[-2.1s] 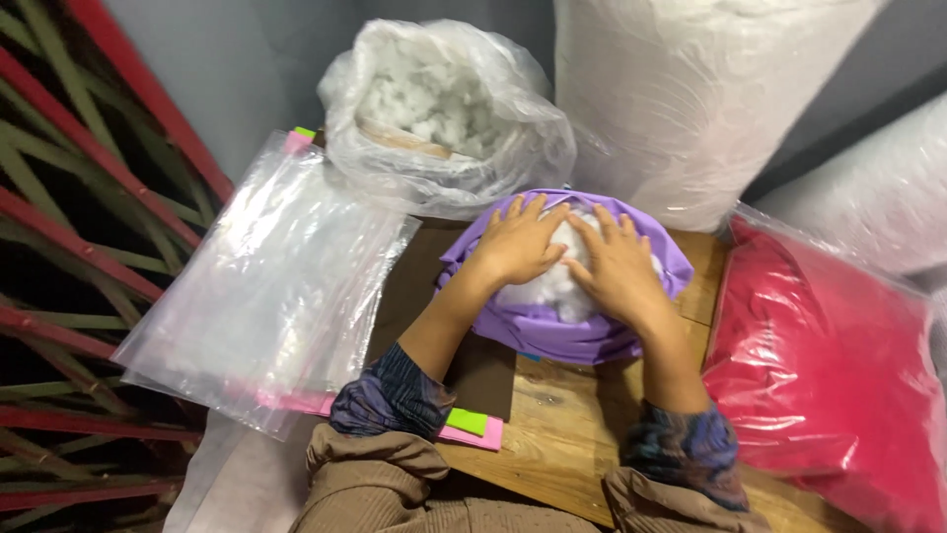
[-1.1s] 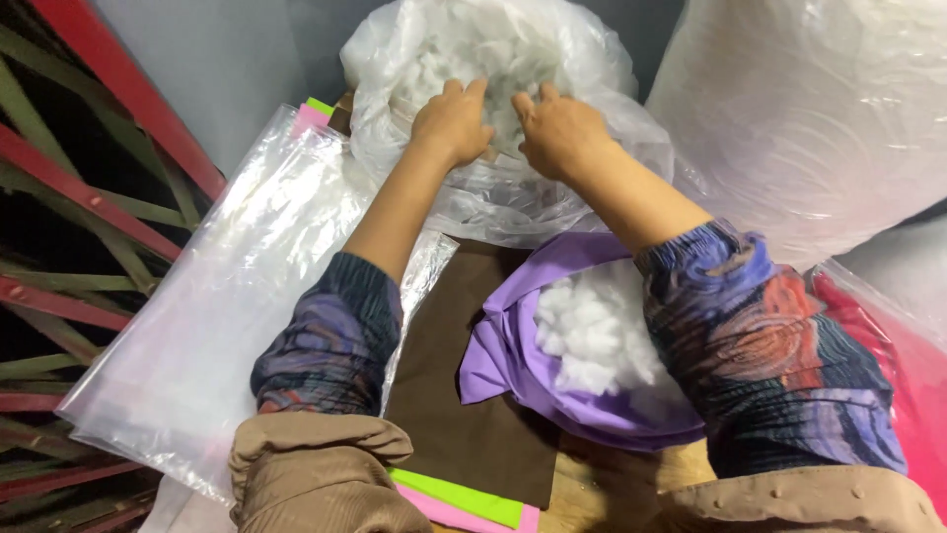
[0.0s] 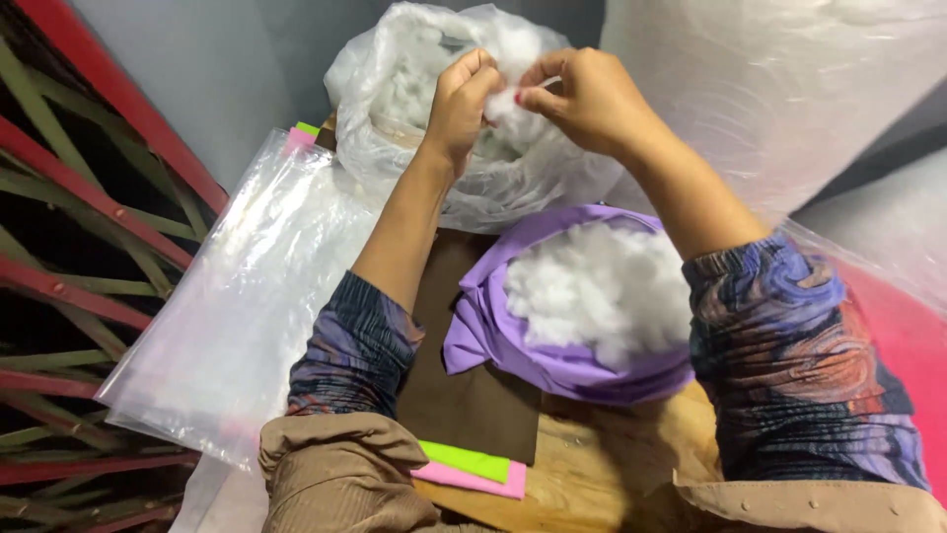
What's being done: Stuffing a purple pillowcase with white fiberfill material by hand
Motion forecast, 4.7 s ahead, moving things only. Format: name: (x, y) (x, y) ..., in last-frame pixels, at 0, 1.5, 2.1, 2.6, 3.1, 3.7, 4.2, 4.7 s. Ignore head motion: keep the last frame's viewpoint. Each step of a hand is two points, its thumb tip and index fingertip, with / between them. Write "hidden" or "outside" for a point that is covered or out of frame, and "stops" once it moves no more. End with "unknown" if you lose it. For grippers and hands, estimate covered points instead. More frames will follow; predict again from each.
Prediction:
clump of white fiberfill: (512, 81) (695, 298) (657, 260) (712, 262) (733, 288) (709, 295) (708, 295) (708, 316)
left hand: (495, 81)/(496, 85) (709, 261)/(734, 226) (644, 220)/(668, 209) (732, 275)/(734, 251) (687, 311)/(740, 251) (673, 313)/(729, 258) (662, 318)/(733, 228) (681, 335)/(761, 241)
right hand: (528, 102)/(530, 98) (703, 270)/(716, 268) (682, 351)/(712, 294) (741, 307)/(743, 298) (789, 300)/(799, 290) (745, 321)/(773, 314) (805, 300)/(836, 301) (698, 345)/(726, 296)

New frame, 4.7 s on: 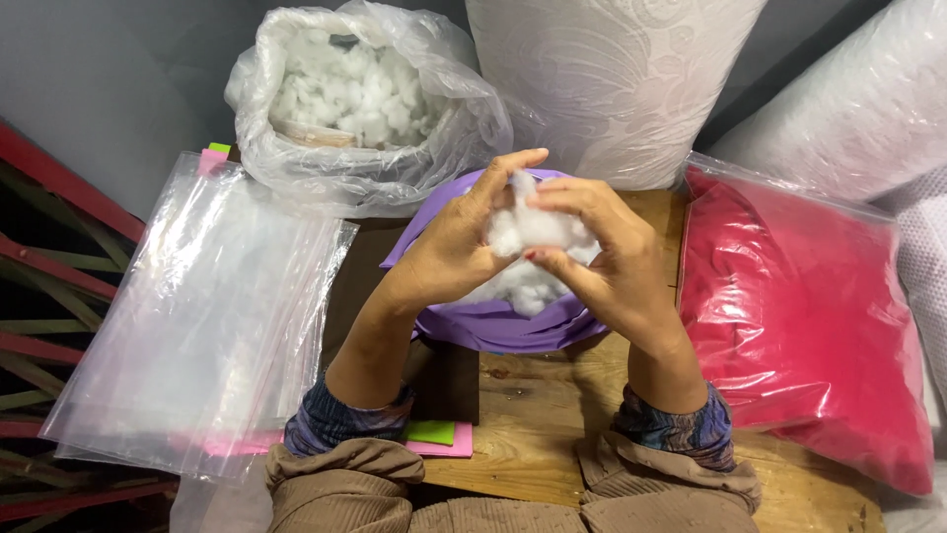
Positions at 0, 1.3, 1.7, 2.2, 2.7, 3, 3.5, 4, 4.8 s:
clump of white fiberfill: (530, 225) (562, 225) (536, 252) (530, 214) (550, 216) (543, 207) (534, 215) (562, 216) (596, 193)
left hand: (523, 249)/(552, 151) (512, 257)/(527, 154) (516, 272)/(545, 165) (502, 249)/(512, 130) (497, 246)/(520, 138) (509, 228)/(507, 155) (526, 235)/(530, 198) (512, 234)/(516, 162) (513, 238)/(507, 184)
right hand: (525, 251)/(533, 203) (601, 239)/(616, 228) (534, 279)/(535, 262) (613, 227)/(632, 187) (558, 219)/(571, 210) (662, 196)/(678, 177) (519, 245)/(541, 202) (598, 230)/(605, 183) (672, 193)/(682, 170)

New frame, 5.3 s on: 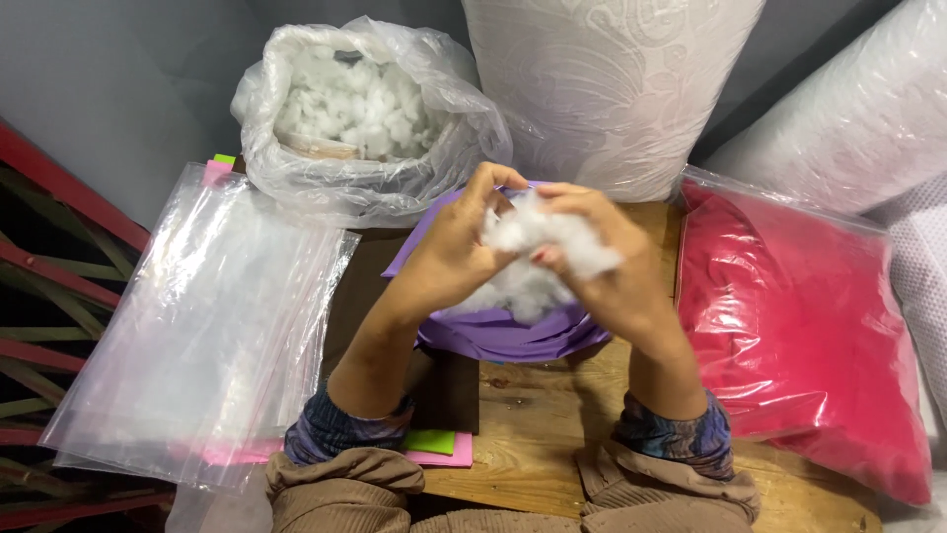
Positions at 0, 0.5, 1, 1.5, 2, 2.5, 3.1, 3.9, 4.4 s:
clump of white fiberfill: (542, 234) (585, 218) (555, 232) (571, 225) (544, 245) (561, 214) (489, 194) (545, 234) (554, 213)
left hand: (523, 249)/(526, 188) (522, 249)/(529, 206) (509, 245)/(519, 171) (520, 234)/(517, 220) (521, 256)/(538, 219) (485, 220)/(490, 163) (474, 217)/(495, 147) (537, 247)/(533, 203) (523, 222)/(518, 182)
right hand: (533, 252)/(546, 216) (608, 211)/(614, 213) (558, 260)/(559, 201) (594, 231)/(600, 227) (537, 268)/(548, 256) (590, 216)/(616, 209) (531, 287)/(504, 217) (574, 247)/(563, 232) (599, 215)/(602, 211)

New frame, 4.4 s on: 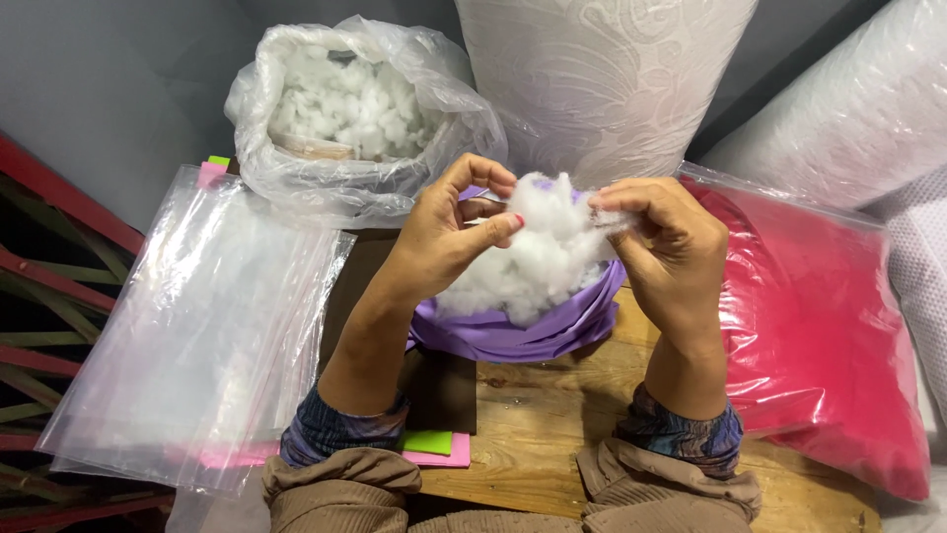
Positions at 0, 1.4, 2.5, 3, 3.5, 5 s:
clump of white fiberfill: (550, 210) (544, 229) (546, 228) (504, 249) hidden hidden
left hand: (519, 220)/(513, 179) (539, 253)/(556, 211) (490, 231)/(497, 214) (491, 263)/(498, 215) (484, 271)/(488, 229) (505, 258)/(509, 205)
right hand: (596, 212)/(598, 208) (565, 222)/(561, 179) (594, 219)/(599, 202) (510, 259)/(508, 206) (503, 270)/(505, 226) (534, 251)/(540, 197)

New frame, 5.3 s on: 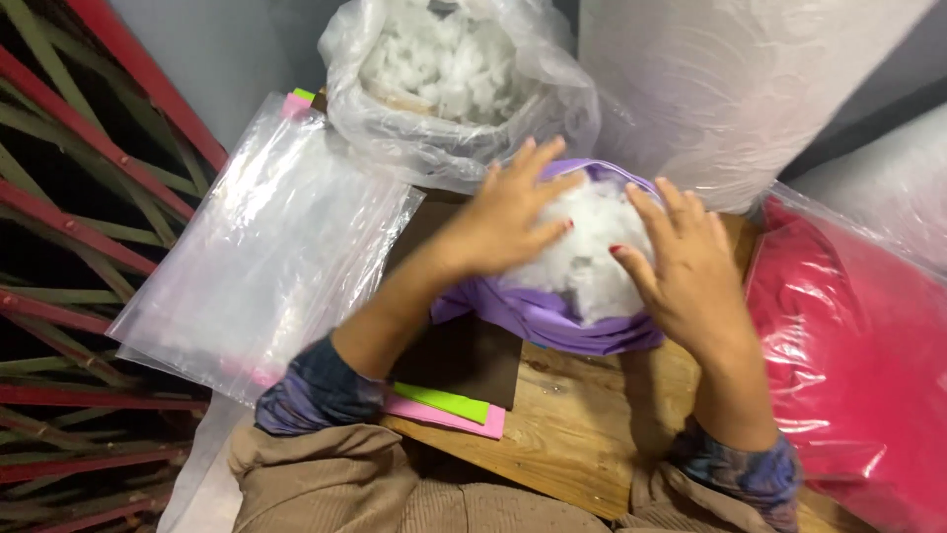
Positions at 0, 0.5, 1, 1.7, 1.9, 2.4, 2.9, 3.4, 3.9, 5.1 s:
clump of white fiberfill: hidden hidden (477, 59) (597, 122) (646, 165) (671, 211) (661, 231) (648, 208) (650, 211) (664, 198)
left hand: (564, 227)/(585, 178) (453, 94)/(439, 49) (467, 87)/(466, 85) (572, 167)/(594, 133) (624, 215)/(648, 123) (641, 215)/(654, 196) (637, 243)/(650, 224) (617, 235)/(650, 174) (618, 223)/(631, 198) (603, 186)/(608, 163)
right hand: (616, 252)/(634, 189) (483, 110)/(476, 64) (500, 97)/(497, 101) (608, 142)/(619, 119) (670, 182)/(682, 168) (706, 233)/(720, 222) (699, 227)/(710, 220) (652, 268)/(668, 249) (819, 250)/(859, 231) (743, 220)/(743, 197)

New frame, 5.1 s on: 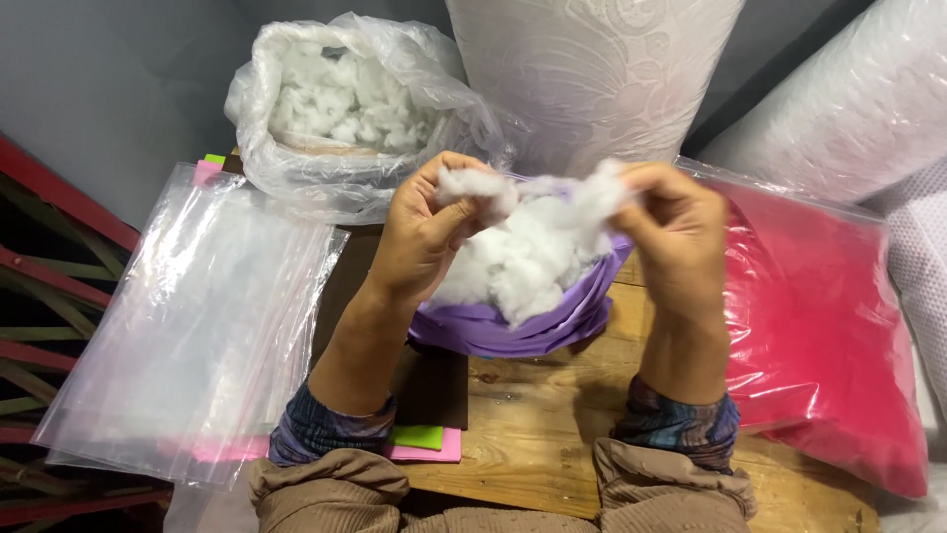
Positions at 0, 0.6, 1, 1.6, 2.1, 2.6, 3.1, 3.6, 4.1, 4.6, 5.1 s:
clump of white fiberfill: (540, 200) (587, 243) (539, 226) (647, 196) (541, 219) (647, 202) (507, 241) hidden hidden hidden hidden
left hand: (482, 201)/(485, 178) (506, 216)/(521, 170) (517, 242)/(523, 206) (485, 204)/(490, 187) (531, 238)/(527, 220) (478, 214)/(477, 199) (500, 284)/(507, 231) (484, 266)/(492, 222) (532, 297)/(533, 200) (526, 230)/(512, 198) (378, 122)/(377, 90)
right hand: (612, 206)/(609, 185) (636, 262)/(658, 226) (562, 238)/(550, 215) (663, 201)/(678, 191) (550, 230)/(571, 215) (672, 203)/(701, 188) (510, 311)/(504, 251) (547, 244)/(541, 231) (537, 275)/(530, 201) (515, 267)/(517, 204) (475, 249)/(454, 172)

